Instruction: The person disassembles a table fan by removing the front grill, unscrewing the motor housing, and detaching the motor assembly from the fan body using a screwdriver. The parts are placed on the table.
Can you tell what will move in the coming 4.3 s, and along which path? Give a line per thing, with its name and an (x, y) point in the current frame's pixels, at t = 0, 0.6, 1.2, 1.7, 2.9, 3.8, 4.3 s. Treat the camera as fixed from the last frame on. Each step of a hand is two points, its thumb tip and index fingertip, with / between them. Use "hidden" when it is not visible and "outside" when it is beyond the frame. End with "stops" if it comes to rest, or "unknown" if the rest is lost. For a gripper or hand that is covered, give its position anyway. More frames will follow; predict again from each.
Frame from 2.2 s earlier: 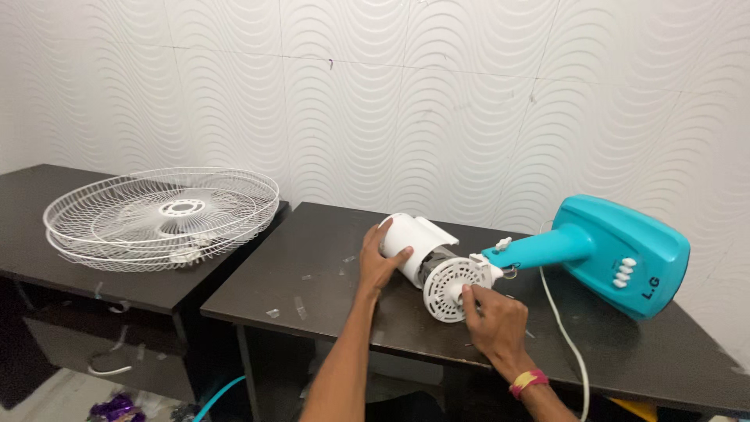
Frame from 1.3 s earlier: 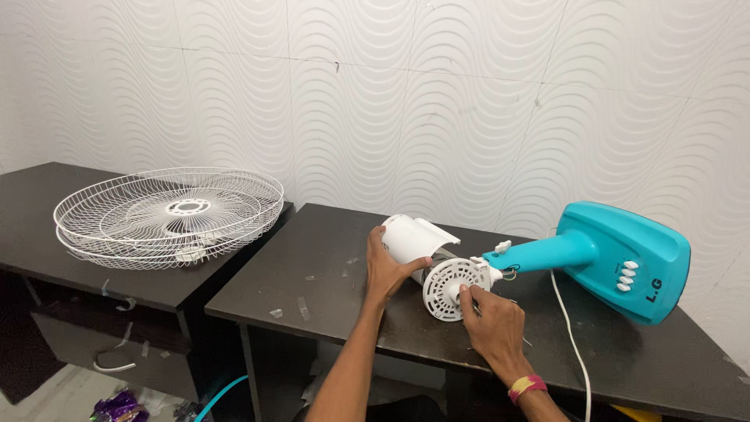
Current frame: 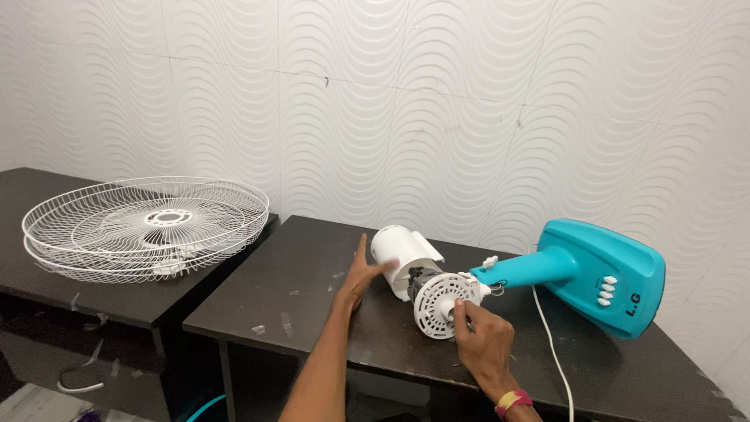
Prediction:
white plastic motor cover: (404, 257) (410, 257) (388, 245) (383, 236) (332, 205) (315, 197) (314, 202)
fan motor assembly with round white plate: (444, 302) (449, 308) (446, 307) (444, 306) (433, 294) stops
left hand: (396, 267)/(361, 239) (411, 250)/(374, 250) (393, 265)/(351, 219) (388, 256)/(383, 224) (331, 213)/(327, 178) (322, 211)/(300, 170) (408, 249)/(399, 238)
right hand: (459, 304)/(460, 316) (469, 305)/(465, 315) (461, 306)/(458, 317) (461, 305)/(459, 314) (428, 324)/(445, 314) (427, 321)/(444, 316) (450, 318)/(461, 311)

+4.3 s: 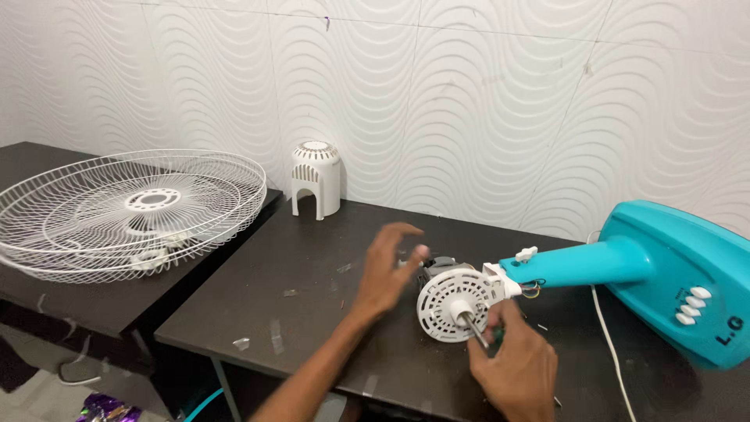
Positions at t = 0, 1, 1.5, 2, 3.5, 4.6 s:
green screwdriver: (496, 335) (507, 343) (512, 346) (527, 358) (544, 353) (530, 327)
left hand: (423, 249)/(413, 233) (468, 300)/(460, 283) (468, 299)/(458, 277) (462, 293)/(446, 273) (500, 337)/(511, 324) (283, 271)/(283, 268)
right hand: (476, 335)/(491, 328) (485, 332)/(492, 323) (493, 329)/(503, 322) (514, 331)/(521, 326) (518, 328)/(541, 316) (523, 326)/(529, 316)

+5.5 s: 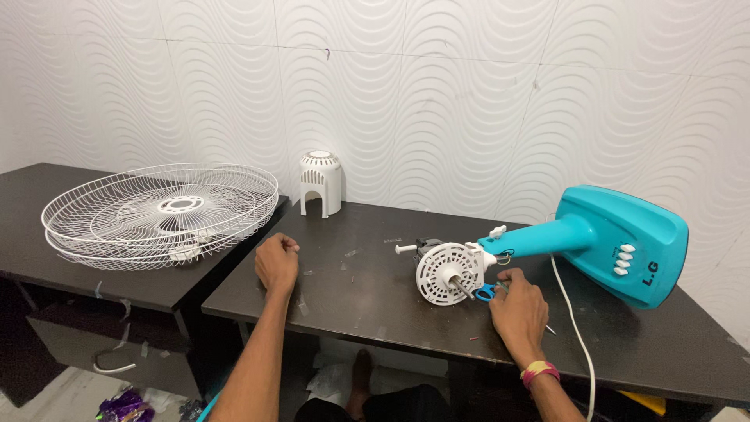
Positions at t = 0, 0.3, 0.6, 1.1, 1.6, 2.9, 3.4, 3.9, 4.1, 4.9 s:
green screwdriver: (502, 285) (501, 286) (504, 283) (501, 284) (500, 284) (499, 254) (481, 257) (516, 260) (511, 260) (499, 281)
left hand: (295, 247)/(293, 247) (296, 254)/(295, 251) (294, 255)/(294, 249) (293, 254)/(294, 249) (295, 254)/(293, 246) (361, 254)/(347, 220) (472, 267)/(464, 235) (453, 306)/(449, 238) (454, 304)/(452, 238) (424, 251)/(419, 235)
right hand: (498, 289)/(503, 279) (503, 299)/(504, 280) (507, 292)/(509, 276) (505, 292)/(506, 275) (502, 291)/(504, 275) (499, 258)/(500, 245) (481, 265)/(477, 239) (502, 257)/(529, 245) (496, 259)/(522, 246) (483, 276)/(499, 276)

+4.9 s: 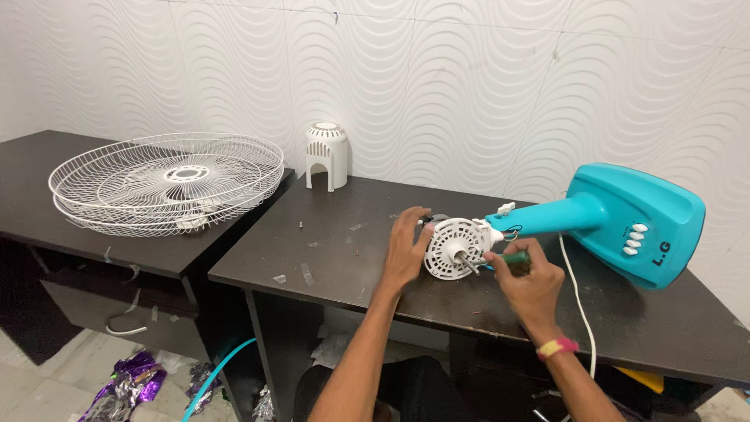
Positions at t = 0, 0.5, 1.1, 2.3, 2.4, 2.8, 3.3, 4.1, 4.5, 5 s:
green screwdriver: (506, 259) (480, 287) (486, 276) (223, 204) (217, 210) (189, 217) (224, 221) (235, 224) (332, 240) (461, 287)
white wire fan grill: (170, 183) (170, 183) (170, 183) (170, 172) (163, 171) (133, 169) (135, 177) stops
left hand: (431, 227)/(426, 212) (451, 236)/(435, 213) (310, 218)/(292, 210) (190, 240)/(184, 239) (191, 238)/(186, 237) (196, 235)/(191, 234) (196, 232)/(191, 232) (190, 248)/(187, 231) (218, 226)/(209, 208) (410, 283)/(467, 228)
right hand: (490, 253)/(506, 254) (471, 292)/(483, 281) (479, 280)/(483, 274) (230, 215)/(216, 211) (229, 214)/(209, 211) (209, 225)/(176, 211) (228, 224)/(219, 218) (243, 231)/(239, 221) (335, 251)/(323, 248) (450, 292)/(449, 281)

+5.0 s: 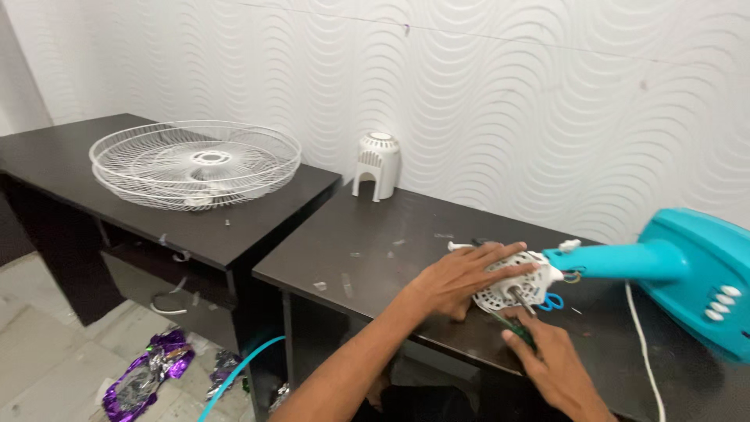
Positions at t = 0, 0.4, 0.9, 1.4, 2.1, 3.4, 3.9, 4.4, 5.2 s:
fan motor assembly with round white plate: (509, 281) (511, 283) (504, 282) (505, 281) (524, 284) (527, 281) (518, 265) stops
green screwdriver: (516, 328) (561, 336) (568, 328) (559, 292) (595, 278) (615, 226) (587, 244) (576, 236) (569, 231)
left hand: (458, 312)/(537, 265) (480, 314)/(537, 265) (500, 335)/(528, 262) (502, 330)/(505, 237) (515, 318)/(500, 252) (541, 308)/(517, 258) (540, 298)/(516, 252) stops
right hand: (504, 331)/(502, 318) (560, 338)/(558, 322) (566, 334)/(568, 319) (551, 291)/(546, 300) (583, 284)/(562, 291) (625, 210)/(631, 203) (592, 231)/(598, 225) (579, 218)/(585, 213) (551, 232)/(569, 215)

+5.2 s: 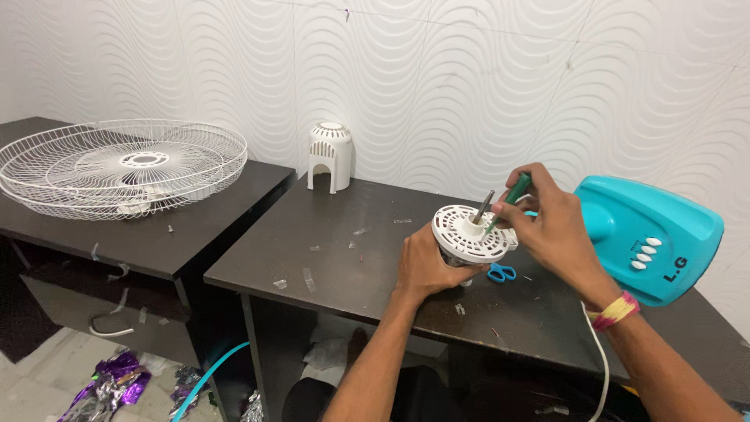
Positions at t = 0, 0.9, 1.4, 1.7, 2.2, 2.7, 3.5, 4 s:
green screwdriver: (509, 202) (499, 201) (504, 200) (497, 205) (502, 206) (506, 203) (506, 228) (506, 227)
right hand: (493, 205)/(507, 187) (489, 211)/(494, 183) (490, 208)/(498, 184) (490, 219)/(478, 188) (486, 213)/(494, 182) (501, 216)/(501, 190) (478, 240)/(492, 234) (479, 241)/(490, 232)

